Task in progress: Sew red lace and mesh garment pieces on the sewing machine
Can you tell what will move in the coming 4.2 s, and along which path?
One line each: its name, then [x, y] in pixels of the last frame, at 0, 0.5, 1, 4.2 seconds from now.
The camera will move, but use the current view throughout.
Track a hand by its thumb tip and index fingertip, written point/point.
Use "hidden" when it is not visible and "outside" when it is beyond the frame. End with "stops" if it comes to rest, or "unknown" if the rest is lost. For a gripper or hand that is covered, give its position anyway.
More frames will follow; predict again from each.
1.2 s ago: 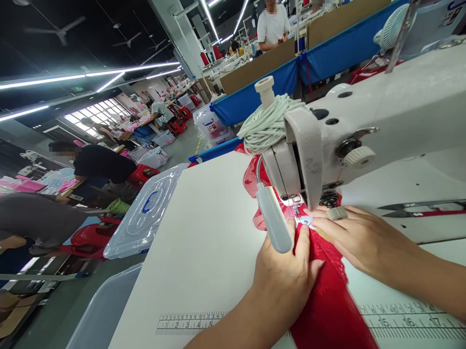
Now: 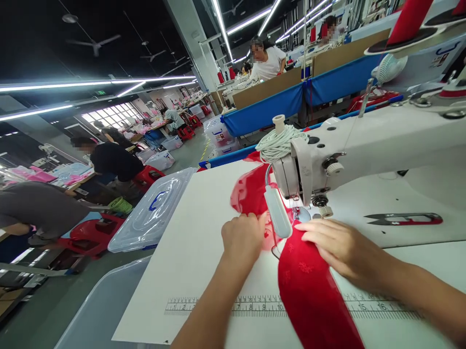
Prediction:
red mesh and lace garment piece: [253, 199] [255, 218] [259, 226] [261, 196]
red mesh and lace garment piece: [309, 286] [320, 315] [324, 316] [308, 316]
left hand: [259, 216]/[255, 226] [267, 200]/[267, 208] [278, 206]/[272, 211] outside
right hand: [323, 241]/[303, 242] [279, 264]/[271, 262] [284, 269]/[283, 277] outside

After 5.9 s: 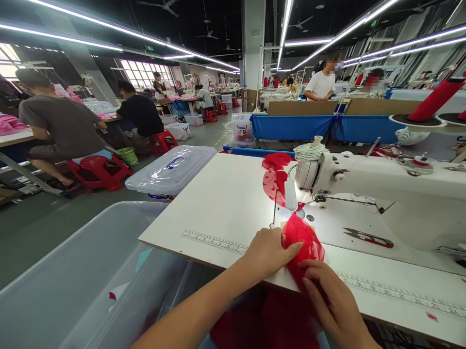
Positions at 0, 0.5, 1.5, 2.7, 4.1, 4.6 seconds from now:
red mesh and lace garment piece: [304, 247] [303, 248] [312, 263] [308, 263] [307, 252] [308, 252]
left hand: [299, 245]/[281, 248] [298, 229]/[303, 231] [295, 238]/[294, 238] [293, 233]/[295, 229] [298, 236]/[295, 218] [300, 236]/[297, 217]
right hand: [306, 280]/[301, 284] [319, 239]/[296, 241] [321, 239]/[319, 243] [307, 229]/[295, 227] [310, 226]/[297, 228] [313, 226]/[300, 229]

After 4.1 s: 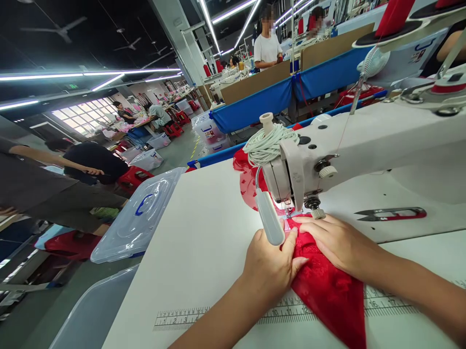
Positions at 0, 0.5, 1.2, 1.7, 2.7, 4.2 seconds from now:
left hand: [308, 258]/[294, 229] [310, 259]/[297, 228] [309, 260]/[292, 234] [312, 268]/[292, 230] [308, 263]/[293, 226] [311, 267]/[292, 228]
right hand: [317, 234]/[302, 242] [320, 233]/[305, 242] [321, 235]/[295, 232] [319, 239]/[296, 232] [318, 235]/[297, 232] [323, 238]/[303, 240]

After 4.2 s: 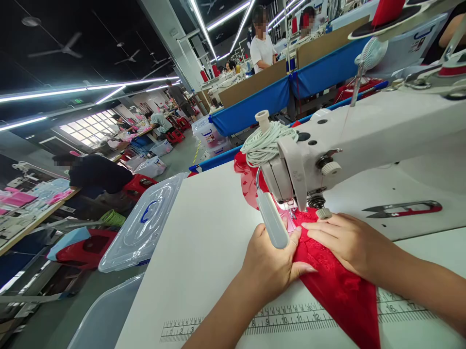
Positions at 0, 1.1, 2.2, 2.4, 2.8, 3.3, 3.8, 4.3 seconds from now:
red mesh and lace garment piece: [336, 279] [335, 277] [332, 270] [332, 270] [329, 268] [331, 266] [330, 265] [328, 263]
left hand: [320, 270]/[297, 229] [320, 271]/[299, 239] [328, 289]/[304, 238] [325, 282]/[303, 233] [318, 274]/[300, 230] [325, 273]/[301, 235] [334, 285]/[302, 238] [326, 274]/[298, 231]
right hand: [332, 239]/[310, 241] [340, 252]/[340, 265] [343, 247]/[331, 254] [339, 245]/[318, 244] [336, 239]/[325, 247] [332, 240]/[315, 244] [340, 242]/[318, 244] [334, 235]/[314, 237]

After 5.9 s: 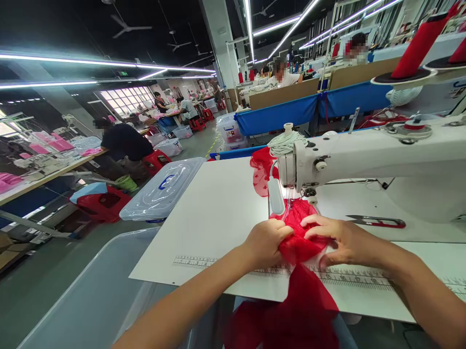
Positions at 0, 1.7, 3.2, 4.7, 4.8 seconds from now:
red mesh and lace garment piece: [300, 236] [308, 215] [311, 210] [306, 232] [305, 232]
left hand: [288, 246]/[285, 245] [293, 218]/[287, 218] [293, 222]/[283, 223] [305, 259]/[294, 225] [304, 259]/[293, 225]
right hand: [314, 258]/[308, 247] [319, 216]/[313, 211] unknown

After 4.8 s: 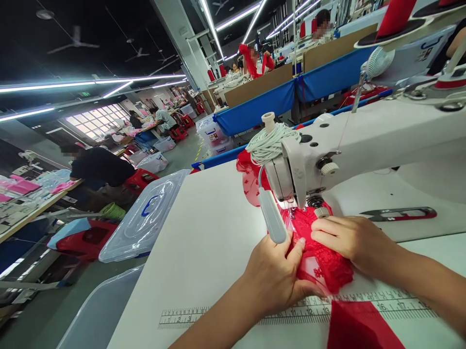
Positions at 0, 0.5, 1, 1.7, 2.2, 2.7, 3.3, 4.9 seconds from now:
red mesh and lace garment piece: [320, 252] [318, 250] [317, 246] [322, 250] [320, 251] [316, 245] [314, 244] [315, 230]
left hand: [332, 306]/[302, 241] [327, 294]/[300, 236] [321, 282]/[298, 231] [329, 291]/[301, 236] [326, 289]/[300, 235] [319, 279]/[297, 230] [286, 251]/[291, 264] [296, 229]/[287, 238]
right hand: [322, 235]/[326, 248] [326, 229]/[322, 241] [324, 226]/[317, 235] [319, 233]/[318, 244] [321, 230]/[325, 245] [320, 228]/[322, 241] [329, 237]/[308, 241] [334, 225]/[317, 224]

